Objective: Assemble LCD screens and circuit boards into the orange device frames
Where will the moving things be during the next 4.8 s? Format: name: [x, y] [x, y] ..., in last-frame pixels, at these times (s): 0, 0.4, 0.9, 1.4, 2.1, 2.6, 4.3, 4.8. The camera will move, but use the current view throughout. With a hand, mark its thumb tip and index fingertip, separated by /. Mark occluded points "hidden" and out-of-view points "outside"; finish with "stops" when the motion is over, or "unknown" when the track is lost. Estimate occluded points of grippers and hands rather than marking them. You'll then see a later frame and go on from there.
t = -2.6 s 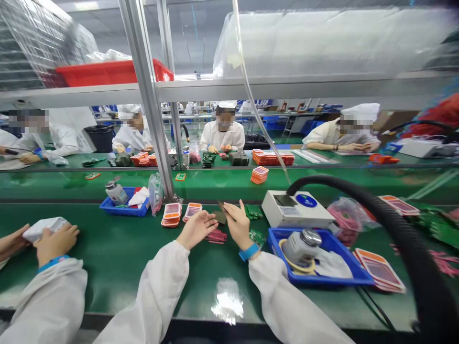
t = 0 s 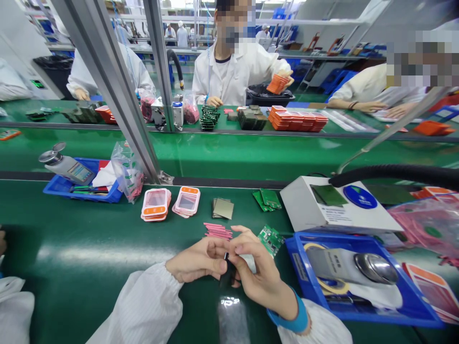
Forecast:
olive-green LCD panel with white back: [228, 271] [223, 267] [217, 271] [215, 275] [216, 255] [218, 262] [217, 241] [220, 254]
clear protective film: hidden [235, 265] [244, 268] [247, 265] [265, 276] [236, 331] hidden hidden
left hand: [226, 267]/[237, 256] [212, 257]/[239, 246] [198, 262]/[235, 248] [195, 265]/[235, 250] [202, 252]/[230, 235] [206, 257]/[232, 240] [206, 225]/[225, 218] [209, 243]/[227, 234]
right hand: [236, 254]/[234, 256] [245, 256]/[262, 258] [261, 258]/[270, 247] [264, 254]/[272, 244] [276, 241]/[296, 247] [250, 312]/[259, 315] unknown

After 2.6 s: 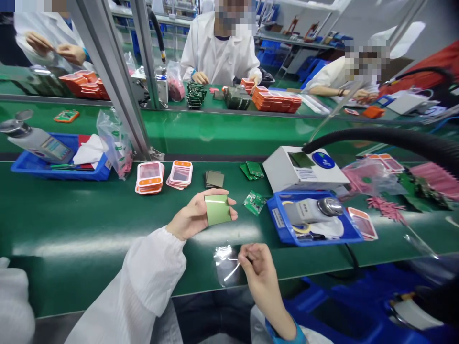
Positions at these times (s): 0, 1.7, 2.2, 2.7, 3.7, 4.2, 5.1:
olive-green LCD panel with white back: [217, 209] [212, 201] [217, 207] [214, 213] [218, 203] [225, 217] [233, 178]
left hand: [208, 204]/[227, 193] [202, 187]/[218, 181] [207, 198]/[222, 192] [204, 197]/[226, 194] [208, 197]/[227, 195] [212, 208]/[238, 213] [207, 177]/[200, 166]

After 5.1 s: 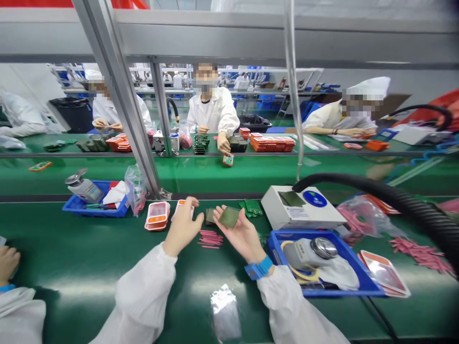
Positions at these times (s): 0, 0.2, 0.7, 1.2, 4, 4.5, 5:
olive-green LCD panel with white back: [229, 217] [230, 216] [231, 214] [248, 235] hidden outside [263, 223]
orange and white device frame: [180, 208] [185, 205] [196, 198] [212, 235] outside outside [232, 237]
left hand: [206, 216]/[200, 206] [200, 205]/[189, 191] [206, 200]/[194, 191] [209, 219]/[209, 217] outside [285, 295]/[321, 308] [205, 211]/[227, 200]
right hand: [239, 205]/[225, 207] [238, 205]/[227, 207] [239, 203]/[227, 206] [263, 223]/[235, 218] unknown

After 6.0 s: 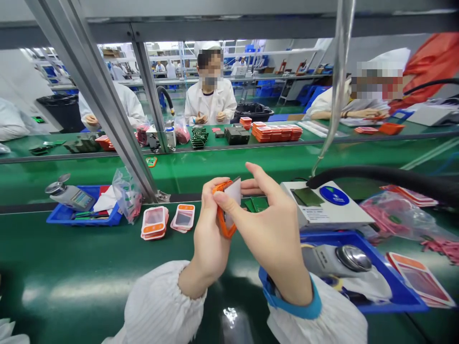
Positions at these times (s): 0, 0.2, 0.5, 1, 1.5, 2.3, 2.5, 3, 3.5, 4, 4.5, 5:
olive-green LCD panel with white back: [232, 201] [231, 201] [227, 201] [225, 203] [218, 206] [139, 191] [129, 194] [175, 211] [239, 304] [237, 288] [227, 273] [229, 272]
orange and white device frame: [225, 207] [224, 207] [223, 206] [222, 204] [217, 202] [137, 187] [127, 191] [174, 207] [239, 293] [237, 277] [226, 264] [228, 264]
pink connector strip: hidden hidden hidden hidden hidden hidden [209, 259] [230, 222] [262, 244] [240, 250] [226, 239] [223, 240]
left hand: [207, 188]/[226, 183] [206, 188]/[225, 182] [206, 187]/[223, 183] [202, 184]/[221, 180] [194, 179]/[217, 176] [135, 183]/[133, 165] [125, 185]/[122, 166] [173, 202]/[175, 180] [269, 293]/[257, 236] [259, 270]/[252, 225] [248, 257]/[238, 216] [254, 260]/[245, 217]
right hand: [216, 191]/[244, 163] [215, 191]/[239, 164] [214, 190]/[234, 167] [213, 191]/[231, 167] [234, 208]/[228, 171] [221, 249]/[218, 260] [222, 253]/[219, 263] [238, 235]/[239, 233] [289, 247]/[286, 264] [275, 237]/[266, 253] [267, 233]/[246, 245] [259, 236]/[247, 254]

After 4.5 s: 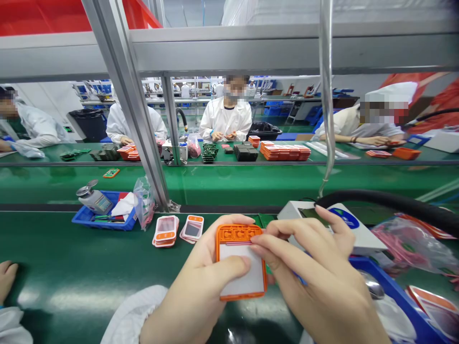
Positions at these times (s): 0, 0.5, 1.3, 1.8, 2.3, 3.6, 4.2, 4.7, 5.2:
olive-green LCD panel with white back: [242, 269] [243, 270] [241, 267] [234, 262] [230, 264] [212, 329] [212, 323] [210, 327] outside
orange and white device frame: [241, 263] [242, 263] [241, 259] [233, 255] [230, 257] [212, 324] [211, 318] [209, 320] outside
pink connector strip: [240, 244] [238, 244] [246, 241] [233, 237] [225, 238] hidden hidden hidden hidden
green circuit board: [272, 266] [272, 266] [272, 266] [272, 266] [272, 266] [272, 266] [263, 268] [263, 279] outside
left hand: [260, 257]/[251, 224] [264, 260]/[256, 226] [245, 230]/[249, 219] [247, 232]/[244, 219] [244, 239]/[238, 221] [209, 304]/[213, 289] [206, 303]/[212, 286] [203, 309]/[209, 291] outside/[230, 315]
right hand: [275, 241]/[258, 249] [269, 243]/[258, 256] [270, 245]/[264, 251] [257, 253]/[254, 250] [263, 279]/[242, 256] [270, 289]/[263, 273] [263, 275]/[260, 268] [251, 281]/[261, 270] outside

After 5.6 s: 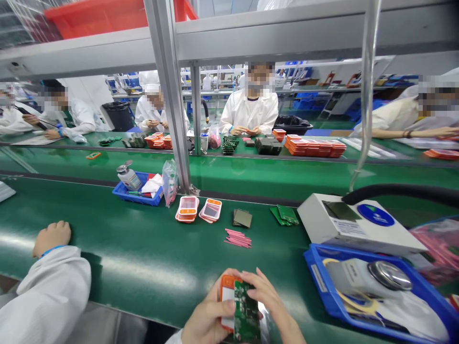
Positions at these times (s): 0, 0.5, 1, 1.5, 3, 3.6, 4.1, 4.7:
olive-green LCD panel with white back: [228, 306] [229, 315] [235, 325] hidden hidden hidden hidden [286, 318]
orange and white device frame: [233, 303] [236, 309] [247, 320] [247, 320] [247, 317] [243, 309] [245, 308] [279, 316]
green circuit board: [246, 312] [249, 315] [256, 334] [251, 324] [248, 316] [243, 308] [246, 308] hidden
left hand: [236, 305]/[238, 278] [237, 307]/[242, 283] [231, 312]/[252, 284] [231, 316]/[249, 285] [239, 331]/[248, 282] [244, 286]/[247, 280] [244, 285]/[248, 279] outside/[258, 273]
right hand: [240, 334]/[246, 294] [253, 343]/[258, 299] outside/[268, 313] outside/[257, 317] outside/[246, 310] outside/[243, 296] [249, 328]/[239, 295] [314, 317]/[262, 303]

